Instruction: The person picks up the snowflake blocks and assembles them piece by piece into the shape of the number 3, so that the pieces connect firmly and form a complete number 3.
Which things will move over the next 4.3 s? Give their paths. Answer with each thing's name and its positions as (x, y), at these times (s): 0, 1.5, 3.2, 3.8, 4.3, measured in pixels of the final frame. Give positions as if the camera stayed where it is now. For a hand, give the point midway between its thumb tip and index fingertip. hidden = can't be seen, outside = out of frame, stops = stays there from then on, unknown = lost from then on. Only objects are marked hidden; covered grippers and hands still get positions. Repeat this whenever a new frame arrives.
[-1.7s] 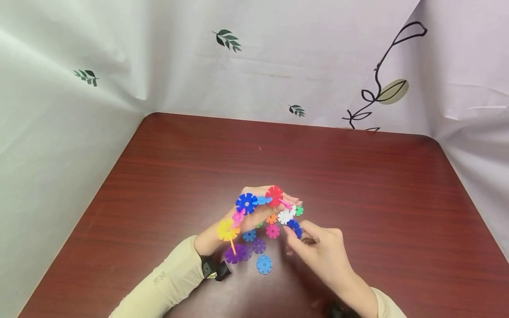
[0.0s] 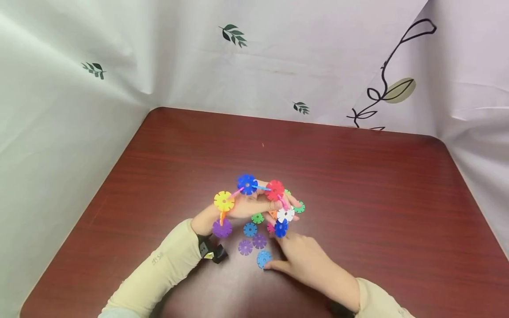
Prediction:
dark blue snowflake block: (281, 228) (295, 224) (282, 226) (287, 216) (293, 212)
light blue snowflake block: (264, 259) (289, 236) (273, 239) (280, 229) (288, 225)
light blue snowflake block: hidden (262, 243) hidden (282, 254) (287, 243)
purple snowflake block: (259, 241) hidden hidden (261, 260) (261, 260)
left hand: (290, 209) (296, 209) (282, 223) (286, 212) (293, 208)
right hand: (264, 250) (287, 244) unknown

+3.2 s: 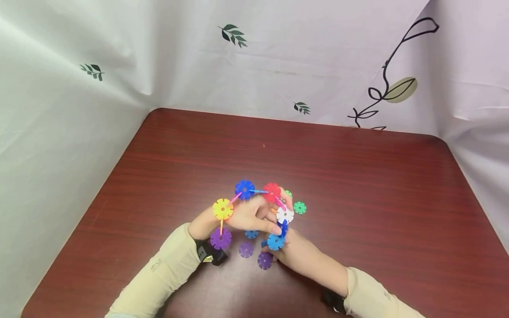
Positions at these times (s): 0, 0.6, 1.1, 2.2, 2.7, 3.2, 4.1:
multicolored snowflake block assembly: (244, 190) (245, 186) (251, 182) (249, 180) (248, 183) stops
dark blue snowflake block: (284, 228) (289, 218) (294, 214) (287, 219) (292, 215) (296, 214) (295, 212)
light blue snowflake block: (275, 241) (281, 232) (289, 228) (281, 232) (287, 230) (291, 228) (290, 226)
light blue snowflake block: hidden (284, 256) (289, 245) (283, 255) (287, 246) (292, 243) (292, 244)
left hand: (284, 225) (288, 214) (294, 210) (290, 207) (292, 211) (296, 211) (294, 206)

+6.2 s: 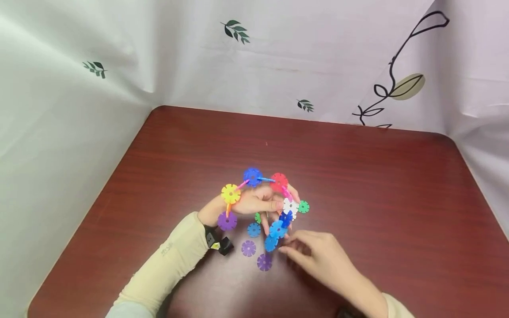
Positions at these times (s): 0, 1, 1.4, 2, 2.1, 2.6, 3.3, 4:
multicolored snowflake block assembly: (252, 178) (253, 177) (251, 179) (247, 177) (249, 180) (252, 180) (253, 188) (245, 187)
dark blue snowflake block: (285, 218) (292, 214) (291, 214) (291, 203) (292, 205) (300, 203) (305, 197) (298, 189)
light blue snowflake block: (278, 230) (287, 228) (287, 226) (289, 217) (290, 219) (299, 218) (308, 211) (303, 203)
light blue snowflake block: (272, 242) (284, 241) (286, 240) (290, 228) (292, 230) (304, 229) (312, 224) (307, 220)
left hand: (291, 210) (294, 211) (292, 219) (292, 201) (293, 203) (301, 203) (306, 197) (299, 190)
right hand: (276, 254) (259, 247) (260, 257) (274, 241) (279, 243) (291, 241) (298, 231) (295, 229)

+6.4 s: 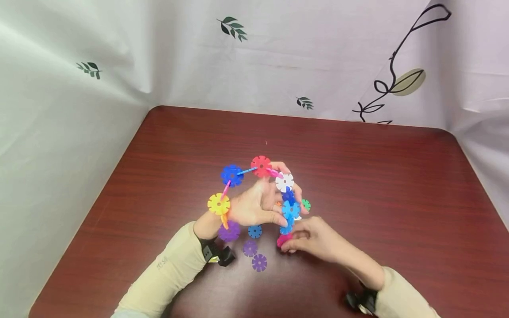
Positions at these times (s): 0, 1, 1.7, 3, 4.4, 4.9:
multicolored snowflake block assembly: (232, 176) (243, 185) (253, 164) (254, 176) (261, 176) (266, 181)
dark blue snowflake block: (289, 197) (302, 194) (297, 207) (296, 222) (301, 221) (304, 226)
light blue snowflake block: (291, 210) (303, 209) (288, 220) (287, 235) (297, 236) (297, 240)
light blue snowflake block: (287, 224) (301, 223) (276, 226) (274, 242) (283, 241) (285, 245)
pink snowflake block: (285, 240) (291, 235) (261, 231) (258, 247) (269, 245) (271, 250)
white snowflake block: (298, 219) (298, 219) (298, 219) (311, 244) (316, 240) (315, 245)
left hand: (287, 200) (299, 199) (301, 198) (300, 213) (305, 214) (309, 220)
right hand: (277, 248) (287, 244) (267, 254) (305, 249) (306, 248) (304, 252)

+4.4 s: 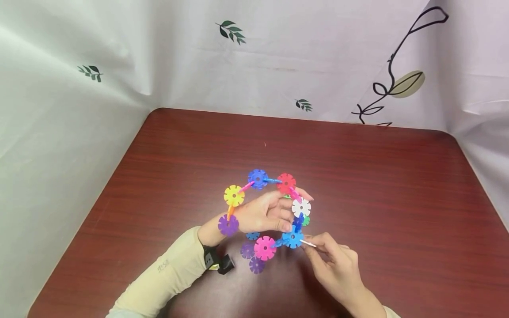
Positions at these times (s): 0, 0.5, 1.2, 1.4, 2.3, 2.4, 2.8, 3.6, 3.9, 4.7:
multicolored snowflake block assembly: (258, 178) (263, 183) (262, 182) (258, 179) (245, 174) (244, 172) (246, 171) (250, 172) (249, 173) (241, 171)
dark blue snowflake block: (297, 223) (300, 228) (297, 223) (293, 218) (286, 211) (285, 210) (288, 209) (290, 210) (289, 209) (284, 206)
light blue snowflake block: (293, 238) (293, 242) (291, 235) (287, 230) (280, 222) (280, 220) (281, 220) (283, 221) (284, 222) (279, 218)
light blue snowflake block: (279, 243) (281, 247) (279, 241) (275, 235) (268, 228) (269, 227) (271, 226) (273, 228) (273, 228) (268, 225)
pink snowflake block: (265, 247) (267, 252) (266, 246) (263, 240) (257, 234) (257, 233) (258, 232) (262, 235) (261, 234) (256, 232)
white snowflake block: (309, 243) (308, 247) (304, 241) (299, 234) (295, 226) (295, 224) (295, 223) (297, 224) (297, 225) (294, 222)
green snowflake block: (305, 220) (305, 220) (305, 220) (305, 220) (312, 222) (313, 225) (310, 234) (312, 231) stops
left hand: (302, 216) (305, 223) (301, 215) (297, 208) (290, 201) (289, 200) (290, 197) (295, 198) (293, 197) (287, 191)
right hand: (302, 250) (300, 254) (295, 244) (293, 241) (299, 228) (301, 230) (304, 244) (305, 240) (306, 241) (305, 237)

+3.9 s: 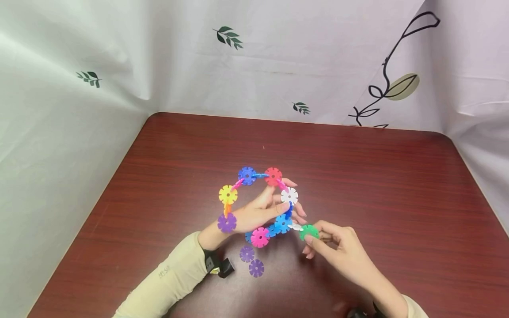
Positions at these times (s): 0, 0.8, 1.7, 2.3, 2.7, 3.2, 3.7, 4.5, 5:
light blue snowflake block: (282, 223) (277, 220) (276, 221) (280, 221) (285, 226) (291, 224) (292, 223) stops
light blue snowflake block: (272, 231) (267, 227) (266, 228) (269, 227) (276, 233) (282, 233) (285, 234) stops
pink snowflake block: (260, 237) (255, 235) (252, 233) (257, 234) (264, 241) (272, 243) (275, 248) (274, 237) (276, 240)
white snowflake block: (296, 227) (292, 224) (290, 226) (294, 225) (298, 226) (305, 236) (308, 234) (310, 229) (309, 230)
green snowflake block: (309, 233) (308, 231) (308, 233) (310, 234) (319, 235) (327, 252) (328, 253) (330, 246) (328, 247)
left hand: (292, 198) (285, 193) (287, 195) (289, 195) (290, 203) (292, 203) (289, 201) (298, 201) (303, 209)
right hand: (304, 243) (304, 239) (303, 238) (297, 232) (303, 230) (308, 247) (308, 247) (312, 240) (309, 241)

